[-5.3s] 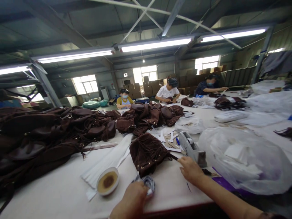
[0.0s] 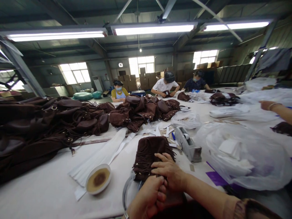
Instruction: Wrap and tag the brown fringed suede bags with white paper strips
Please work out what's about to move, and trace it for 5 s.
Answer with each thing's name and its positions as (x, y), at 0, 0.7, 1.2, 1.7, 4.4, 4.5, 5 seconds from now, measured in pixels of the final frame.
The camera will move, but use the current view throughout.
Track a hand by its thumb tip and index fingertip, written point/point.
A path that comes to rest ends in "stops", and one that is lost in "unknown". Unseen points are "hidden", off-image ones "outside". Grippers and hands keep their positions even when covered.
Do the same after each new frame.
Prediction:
brown fringed suede bag: (152, 156) (150, 157) (151, 158) (150, 161) (158, 160) (159, 161) (154, 162)
white paper wrapping strip: hidden hidden hidden hidden outside outside (186, 205)
left hand: (167, 179)/(166, 184) (164, 171)/(162, 176) (170, 184)/(167, 192) unknown
right hand: (162, 184)/(151, 175) (165, 170)/(166, 155) (167, 163)/(163, 152) (165, 179)/(157, 169) (251, 207)/(247, 211) (218, 206)/(219, 213) (205, 194)/(186, 185)

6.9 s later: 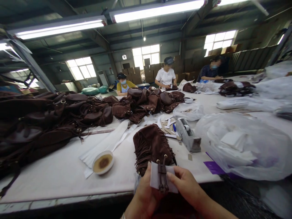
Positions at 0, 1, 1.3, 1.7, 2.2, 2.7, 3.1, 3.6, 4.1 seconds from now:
white paper wrapping strip: (163, 177) (165, 180) (166, 181) (166, 182) (161, 179) (161, 178) (161, 178) (163, 178) (164, 180)
left hand: (152, 161)/(165, 170) (162, 165)/(164, 170) unknown
right hand: (166, 173)/(166, 179) (160, 166)/(152, 167) (157, 164)/(153, 164) (162, 162)/(155, 160) (166, 176)/(174, 187) (163, 174)/(169, 184) (161, 179)/(167, 189) (168, 189)/(172, 201) (169, 200)/(163, 193)

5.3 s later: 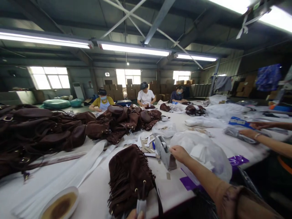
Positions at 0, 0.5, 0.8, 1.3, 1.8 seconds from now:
piece of clear tape: hidden (170, 152) (173, 160) (148, 199) (142, 205)
right hand: (171, 148)/(172, 155) (173, 153)/(173, 157) (174, 160)/(174, 165) (150, 199)/(154, 211) (141, 206)/(147, 216)

